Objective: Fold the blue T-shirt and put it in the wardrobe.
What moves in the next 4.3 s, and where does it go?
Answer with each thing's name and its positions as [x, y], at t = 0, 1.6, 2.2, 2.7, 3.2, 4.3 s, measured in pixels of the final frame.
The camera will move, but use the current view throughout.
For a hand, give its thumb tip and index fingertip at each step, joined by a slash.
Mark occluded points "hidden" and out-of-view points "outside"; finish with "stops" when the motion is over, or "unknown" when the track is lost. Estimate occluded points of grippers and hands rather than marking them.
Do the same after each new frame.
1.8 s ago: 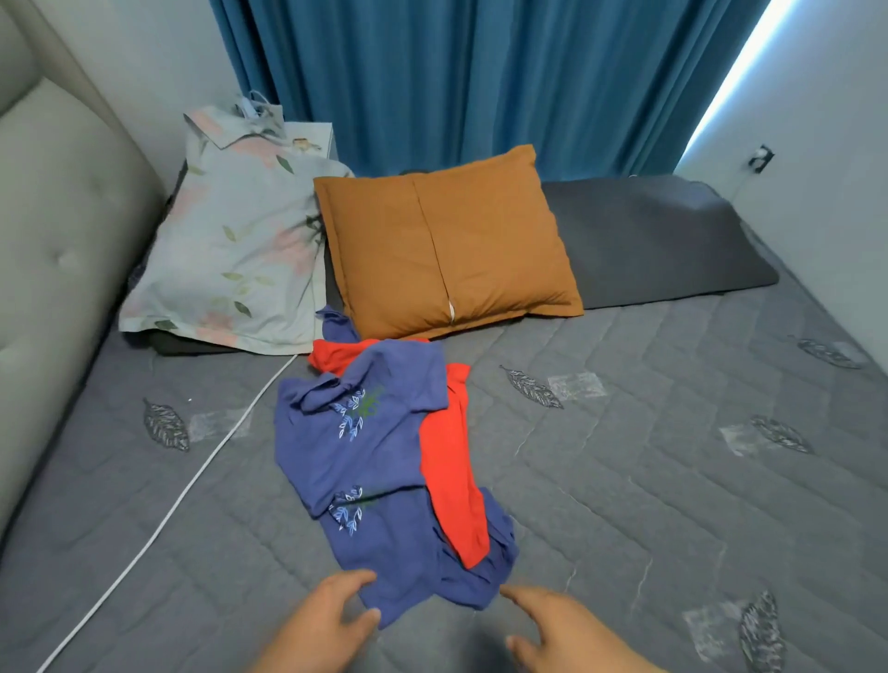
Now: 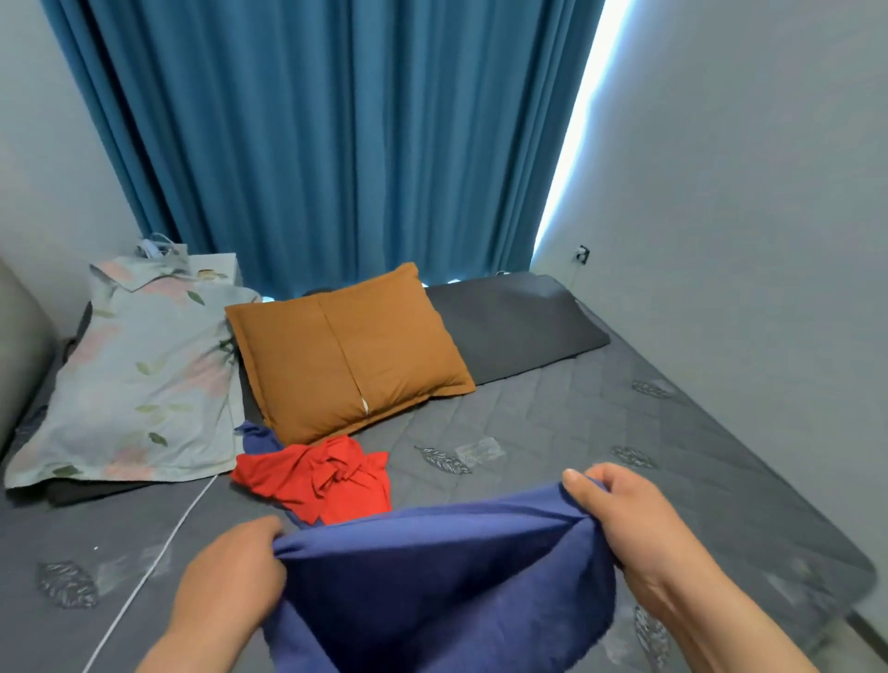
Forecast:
blue T-shirt with leaf embroidery: [441, 590] [581, 550] [586, 533] [589, 514] [630, 499] [604, 508]
left hand: [263, 553]/[269, 557] [497, 582]/[509, 550] [574, 530]/[575, 500] [573, 528]/[580, 496] [655, 485]/[635, 479] [591, 452]/[594, 451]
right hand: [560, 475]/[579, 502] [637, 635]/[641, 630] [619, 555]/[631, 538] [616, 557]/[629, 534] [683, 585]/[695, 594] [614, 541]/[617, 531]

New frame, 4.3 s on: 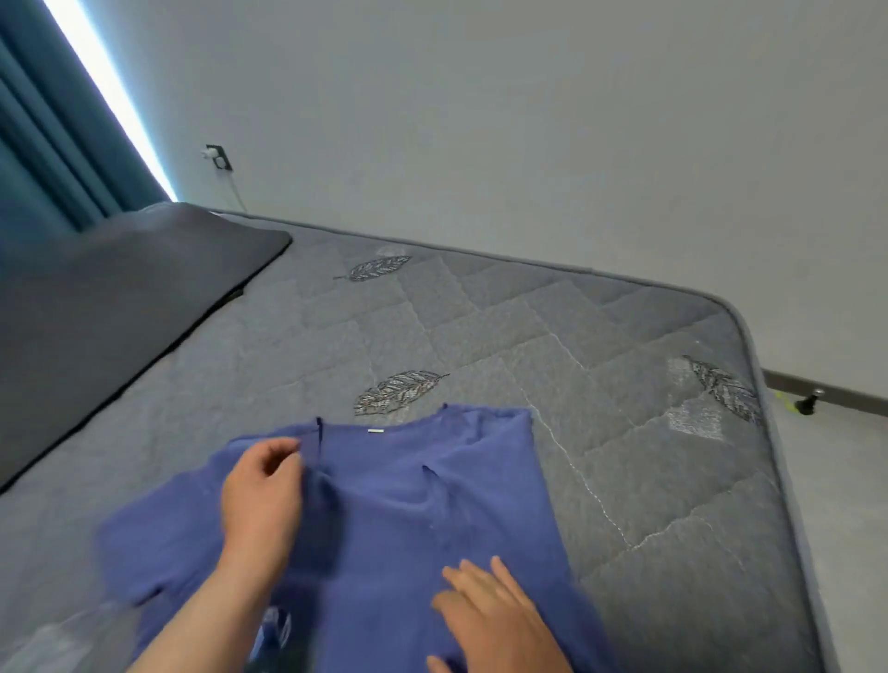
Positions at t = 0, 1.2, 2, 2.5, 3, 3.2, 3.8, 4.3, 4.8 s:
blue T-shirt with leaf embroidery: [388, 562] [338, 549] outside outside outside outside outside hidden outside
left hand: [294, 466]/[300, 457] [152, 574]/[150, 543] unknown
right hand: outside/[430, 619] [259, 602]/[282, 537] unknown

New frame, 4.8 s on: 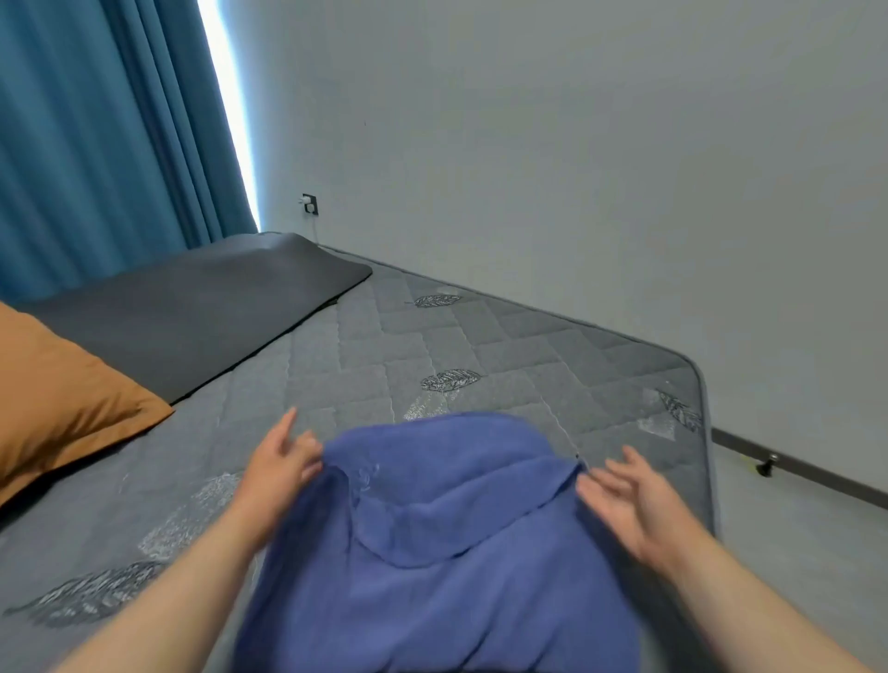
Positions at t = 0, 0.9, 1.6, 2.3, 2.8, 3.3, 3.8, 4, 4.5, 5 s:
blue T-shirt with leaf embroidery: [444, 555] [447, 584] [454, 581] [446, 583] [353, 573] [354, 601] outside [369, 634] [366, 605] [356, 614]
left hand: [315, 443]/[297, 413] outside/[269, 664] [296, 442]/[295, 450] [463, 651]/[451, 582] [225, 539]/[268, 542] [273, 648]/[272, 662] [232, 671]/outside [276, 613]/[243, 555] [302, 563]/[295, 592] [355, 647]/[352, 597]
right hand: [601, 472]/[620, 442] outside/[628, 671] [619, 456]/[611, 460] [588, 612]/[587, 583] [272, 643]/[273, 569] outside outside [435, 631]/[468, 556] [423, 628]/[430, 583] [425, 585]/[445, 576]

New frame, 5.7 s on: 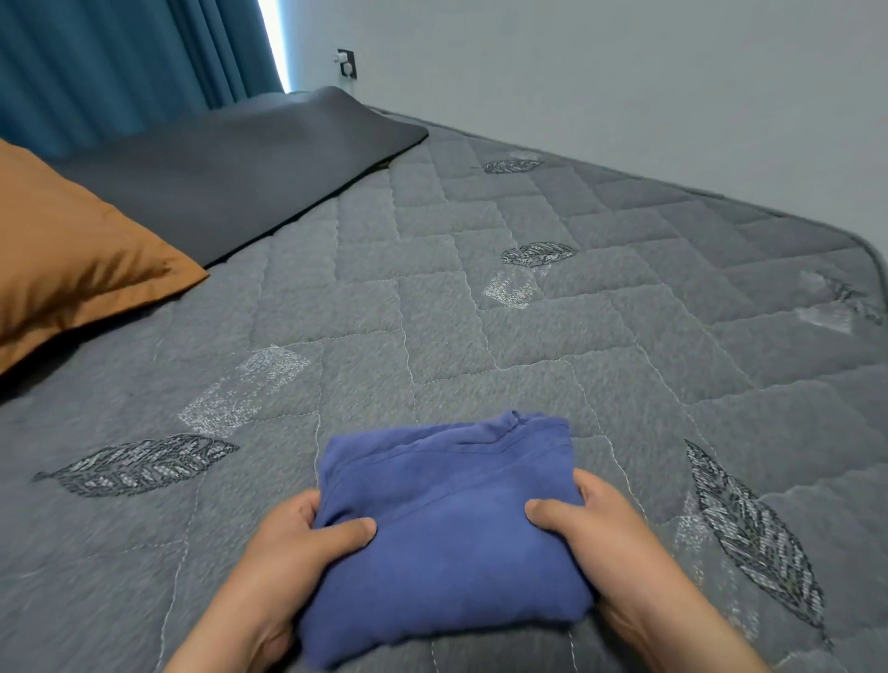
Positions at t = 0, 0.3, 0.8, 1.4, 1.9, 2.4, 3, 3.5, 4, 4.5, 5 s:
blue T-shirt with leaf embroidery: [447, 534] [397, 530] [386, 536] [388, 543] [413, 518] [401, 520] [412, 510] hidden hidden hidden hidden
left hand: [386, 550]/[378, 513] [365, 504]/[377, 483] [402, 555]/[401, 489] [394, 546]/[374, 492] [373, 523]/[361, 480] [366, 513]/[364, 531] [367, 507]/[371, 518] unknown
right hand: [523, 518]/[513, 496] [432, 519]/[404, 449] [390, 578]/[410, 487] [426, 550]/[430, 474] [444, 529]/[457, 425] [412, 529]/[408, 449] [420, 548]/[418, 487] unknown

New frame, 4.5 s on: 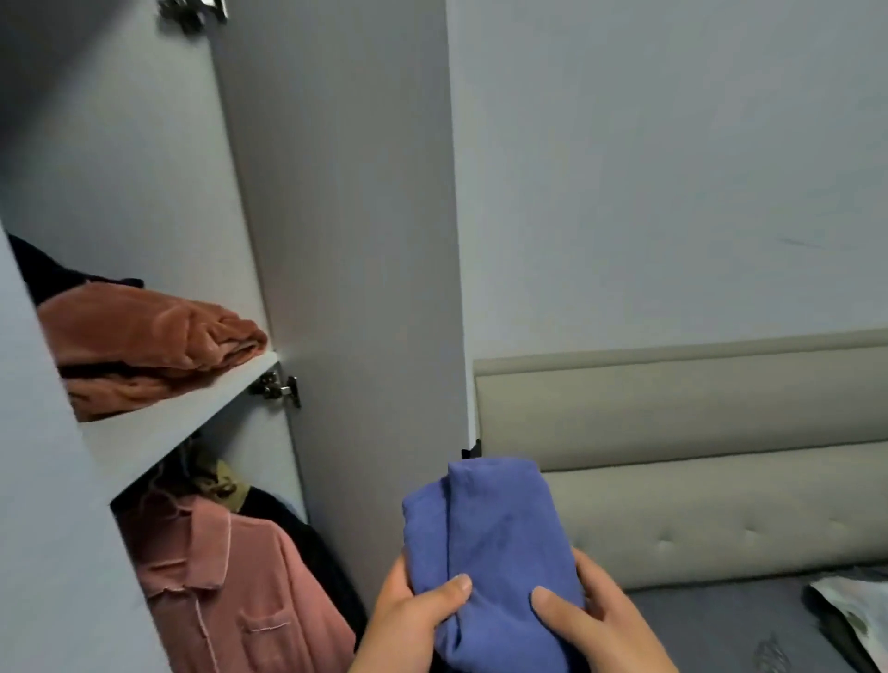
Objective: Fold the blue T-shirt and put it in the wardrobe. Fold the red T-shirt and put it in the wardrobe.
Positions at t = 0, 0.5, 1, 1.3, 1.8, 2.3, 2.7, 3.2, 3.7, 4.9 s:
blue T-shirt with leaf embroidery: [493, 562] [295, 401] [216, 252] [177, 202] [150, 269] [164, 280] [153, 283] [153, 283] hidden hidden
left hand: [477, 603]/[459, 543] [309, 454]/[252, 415] [238, 266]/[199, 225] [163, 213]/[91, 159] [160, 265]/[142, 239] [166, 276]/[157, 267] [250, 309]/[252, 298] [380, 440]/[384, 414] [595, 523]/[604, 501] outside
right hand: [535, 613]/[524, 554] [292, 461]/[332, 369] [275, 283]/[275, 250] [217, 219]/[216, 198] [184, 301]/[184, 290] [202, 304]/[210, 278] [288, 339]/[284, 315] [423, 452]/[415, 420] [647, 529]/[643, 499] outside

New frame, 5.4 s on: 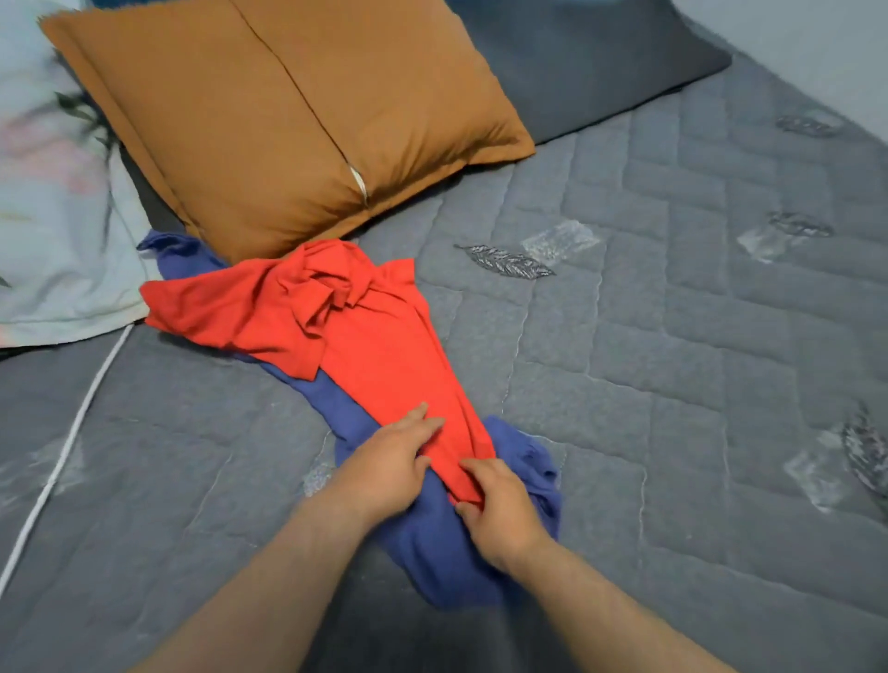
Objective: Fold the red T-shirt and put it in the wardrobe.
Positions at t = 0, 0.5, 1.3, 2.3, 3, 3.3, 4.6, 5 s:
red polo T-shirt: [368, 347] [438, 296] hidden hidden hidden outside [708, 379] [714, 365]
left hand: [425, 457]/[439, 412] [443, 436]/[439, 440] unknown
right hand: [459, 502]/[456, 466] [491, 451]/[495, 463] unknown

